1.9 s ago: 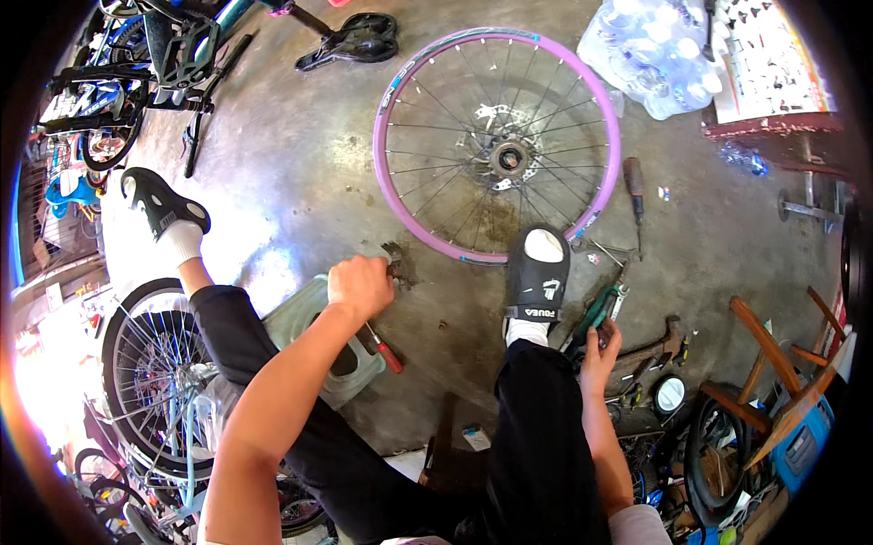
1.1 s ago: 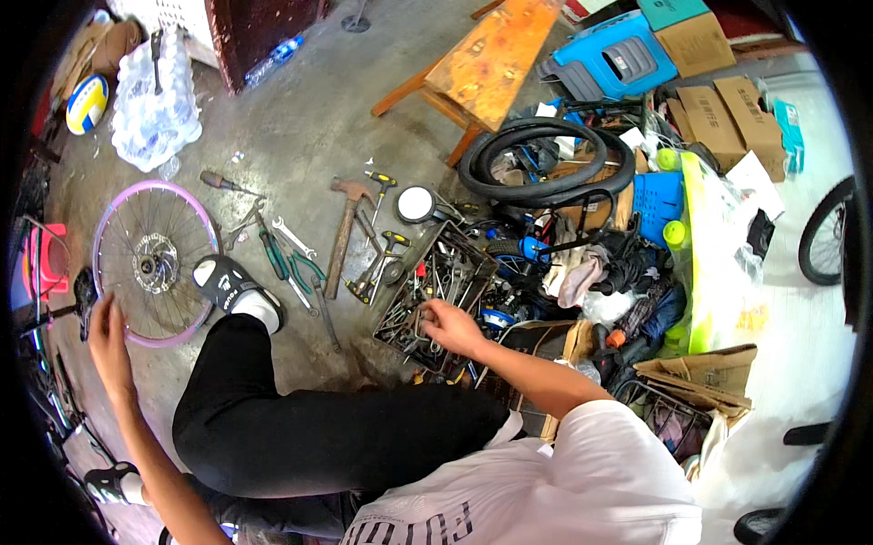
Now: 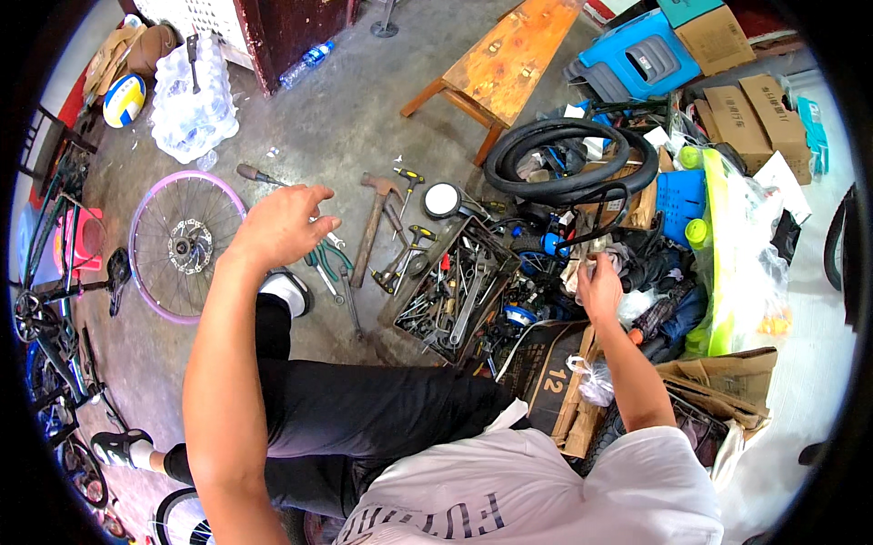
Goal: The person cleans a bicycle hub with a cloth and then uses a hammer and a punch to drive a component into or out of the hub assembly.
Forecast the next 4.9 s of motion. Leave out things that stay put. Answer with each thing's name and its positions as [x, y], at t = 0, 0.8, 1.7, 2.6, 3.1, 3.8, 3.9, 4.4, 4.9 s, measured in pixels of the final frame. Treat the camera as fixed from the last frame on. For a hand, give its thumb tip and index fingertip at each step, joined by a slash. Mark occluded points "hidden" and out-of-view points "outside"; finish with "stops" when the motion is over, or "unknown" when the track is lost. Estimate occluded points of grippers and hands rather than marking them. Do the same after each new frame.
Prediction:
dirty white work glove used as a cloth: hidden [533, 154] [556, 137] [202, 245] [189, 249] [196, 227] [193, 226] [187, 240] [187, 302]
left hand: [331, 221]/[324, 197] [494, 130]/[504, 95] [495, 127]/[498, 97] [222, 385]/[226, 378] [211, 307]/[201, 301] [205, 254]/[188, 241] [207, 252]/[187, 245] [192, 264]/[176, 253] [212, 313]/[205, 309]
right hand: [578, 266]/[587, 261] [511, 171]/[516, 162] [546, 149]/[557, 145] [214, 222]/[208, 229] [245, 237]/[251, 226] [247, 245]/[246, 237] [248, 247]/[246, 243] [192, 229]/[198, 225] [189, 295]/[185, 289]

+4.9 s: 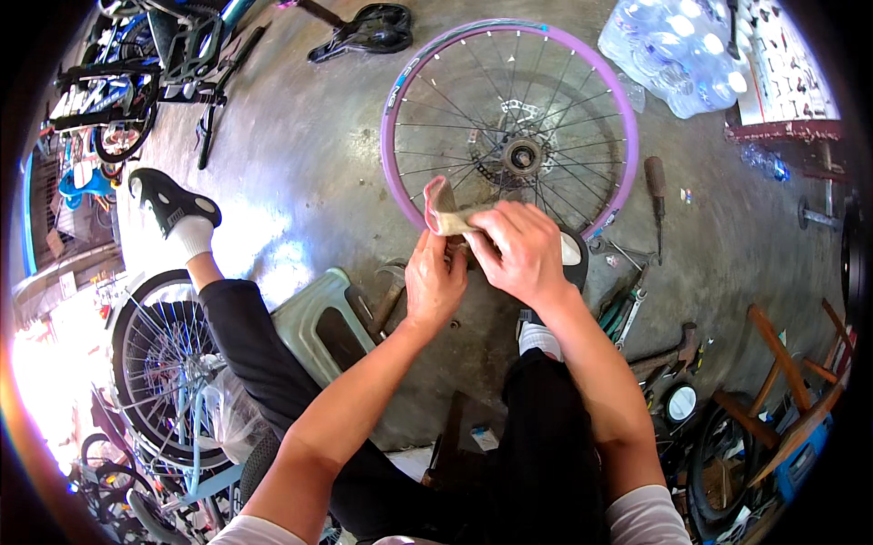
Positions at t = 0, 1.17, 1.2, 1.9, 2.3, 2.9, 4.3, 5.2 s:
dirty white work glove used as a cloth: [450, 215] [503, 143] [504, 143] [502, 148] [502, 147] [500, 164] [515, 148] [512, 153]
left hand: [457, 247]/[454, 232] [513, 157]/[488, 160] [513, 157]/[488, 160] [510, 162]/[490, 166] [507, 158]/[487, 161] [503, 176]/[498, 180] [506, 155]/[487, 146] [498, 159]/[486, 155]
right hand: [472, 230]/[480, 224] [583, 178]/[582, 170] [582, 176]/[580, 168] [553, 179]/[552, 172] [550, 164]/[552, 166] [532, 194]/[531, 202] [537, 165]/[549, 169] [541, 159]/[552, 165]

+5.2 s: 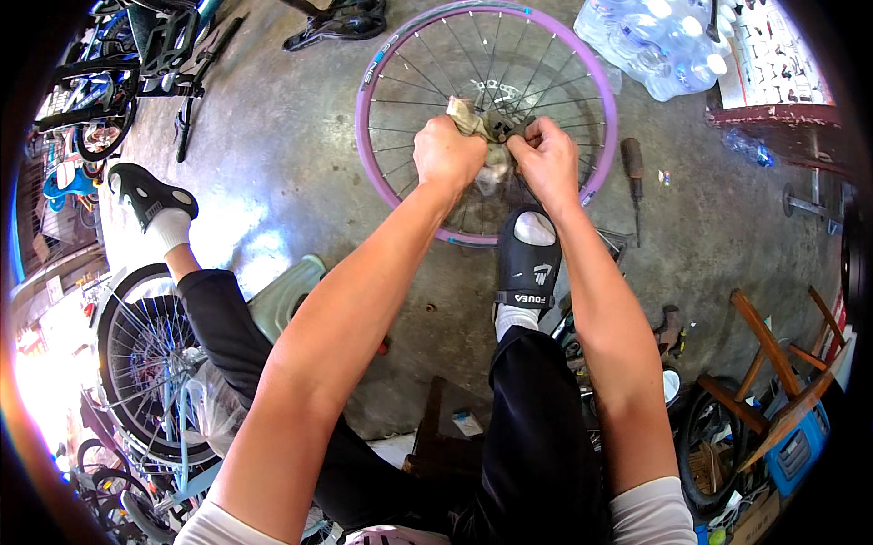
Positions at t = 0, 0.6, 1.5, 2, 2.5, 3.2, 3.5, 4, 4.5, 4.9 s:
dirty white work glove used as a cloth: [483, 134] [479, 151] [592, 245] [684, 319] [675, 284] stops
thin metal punch: [600, 236] [600, 236] [600, 236] [600, 236] [600, 236] [600, 236] [600, 236] [602, 239] [618, 279] [588, 231]
left hand: [469, 141]/[458, 137] [483, 158]/[481, 157] [630, 332]/[633, 312] [387, 303]/[386, 285] [373, 299]/[364, 287] [379, 295]/[368, 285] [369, 293]/[353, 277] [364, 295]/[356, 282] stops
right hand: [513, 140]/[525, 146] [520, 133]/[529, 121] [602, 257]/[617, 238] [696, 315]/[703, 310] [587, 301]/[607, 303] [584, 294]/[607, 294] [589, 290]/[615, 290] [603, 231]/[591, 238] [627, 279]/[621, 286] [583, 237]/[583, 230]

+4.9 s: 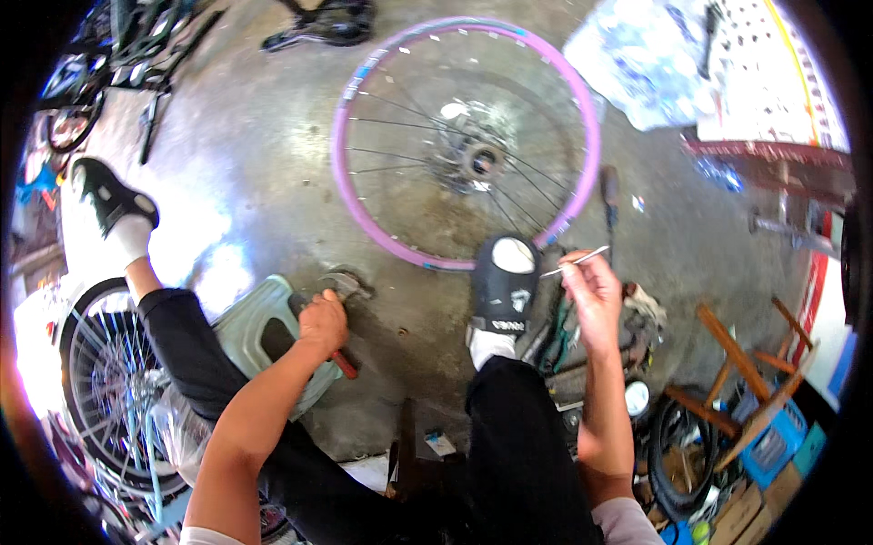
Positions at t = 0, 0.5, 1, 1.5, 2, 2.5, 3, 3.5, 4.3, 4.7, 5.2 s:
claw hammer with wooden handle: [336, 294] [334, 296] [335, 296] [330, 295] [459, 76] [506, 71] [700, 98] [608, 103] [586, 97] [610, 100] [500, 74]
thin metal punch: [576, 262] [539, 120] [533, 146] [525, 148] [530, 150] [516, 149] [532, 153] [531, 149] [530, 144] [524, 136] [516, 127]
left hand: [333, 316]/[324, 302] [340, 315]/[331, 305] [339, 311]/[331, 304] [326, 312]/[309, 301] [420, 119]/[381, 97] [442, 116]/[438, 67] [543, 136]/[622, 95] [497, 146]/[564, 124] [500, 139]/[541, 111] [529, 145]/[555, 113] [473, 136]/[493, 83]
right hand: [564, 264]/[564, 257] [533, 114]/[537, 113] [524, 142]/[530, 144] [515, 143]/[521, 146] [519, 143]/[524, 151] [503, 143]/[509, 151] [501, 143]/[510, 153] [503, 151]/[510, 153] [502, 145]/[508, 144] [498, 144]/[504, 145] [492, 134]/[496, 130]

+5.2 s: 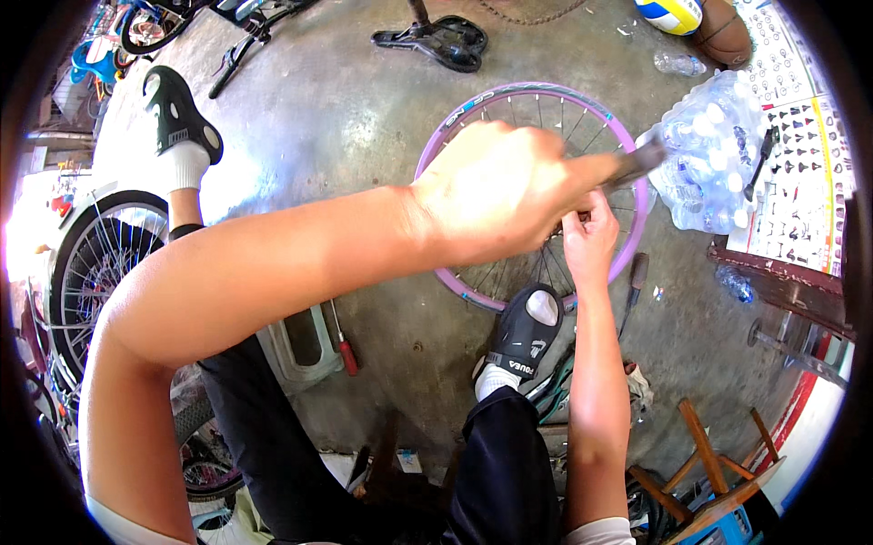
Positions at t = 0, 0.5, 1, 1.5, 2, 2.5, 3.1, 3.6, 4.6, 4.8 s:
claw hammer with wooden handle: [617, 169] [620, 137] [593, 161] [576, 131] [559, 142] [537, 147] [509, 178] [473, 137] [435, 148] [474, 194]
thin metal punch: [584, 198] [580, 188] [569, 189] [559, 188] [555, 188] [548, 191] [539, 197] stops
left hand: [572, 203]/[599, 166] [582, 169]/[601, 130] [539, 203]/[570, 158] [528, 176]/[553, 122] [508, 196]/[534, 139] [496, 194]/[520, 139] [469, 223]/[486, 168] [451, 194]/[441, 130] [434, 197]/[408, 144] [456, 232]/[449, 178]
right hand: [563, 198]/[567, 196] [554, 197]/[564, 204] [547, 197]/[561, 202] [544, 199]/[560, 205] [540, 199]/[558, 202] [540, 204]/[558, 203] [536, 208]/[548, 196] [533, 212]/[547, 199] [535, 211]/[551, 200] [539, 213]/[554, 200]

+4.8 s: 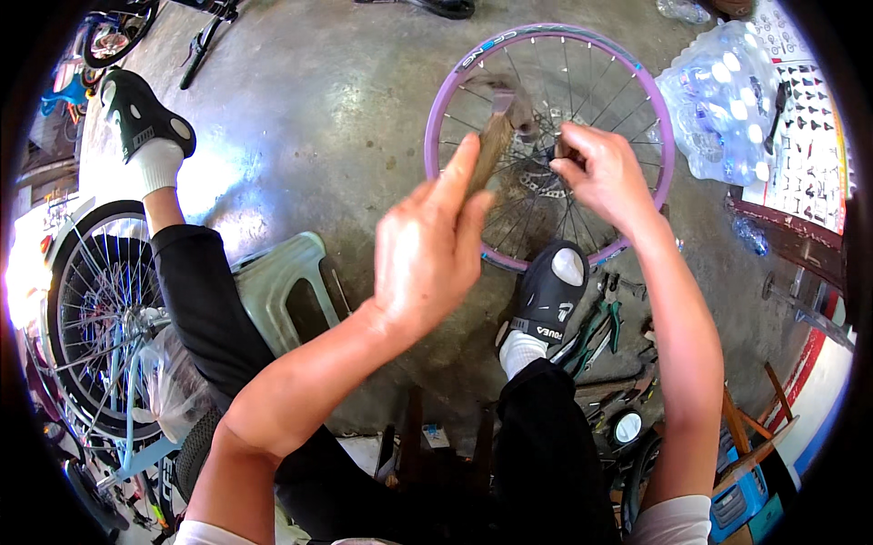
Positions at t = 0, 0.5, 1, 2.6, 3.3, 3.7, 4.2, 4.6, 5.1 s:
claw hammer with wooden handle: [491, 147] [429, 106] [513, 157] [419, 191] [390, 208] [418, 213] [485, 229] [465, 223] [434, 224]
thin metal punch: [559, 147] [555, 144] [564, 148] [549, 159] [546, 163] [544, 165] [555, 171] [552, 172] [610, 155]
left hand: [473, 192]/[459, 130] [454, 174]/[405, 104] [499, 210]/[480, 155] [441, 238]/[402, 202] [431, 249]/[390, 222] [456, 256]/[409, 227] [496, 264]/[455, 220] [478, 262]/[441, 227] [450, 265]/[420, 232]
right hand: [558, 164]/[575, 150] [557, 163]/[570, 149] [561, 163]/[577, 149] [562, 172]/[558, 153] [565, 175]/[561, 162] [564, 178]/[557, 162] [568, 181]/[550, 162] [574, 183]/[558, 170] [602, 163]/[608, 148]

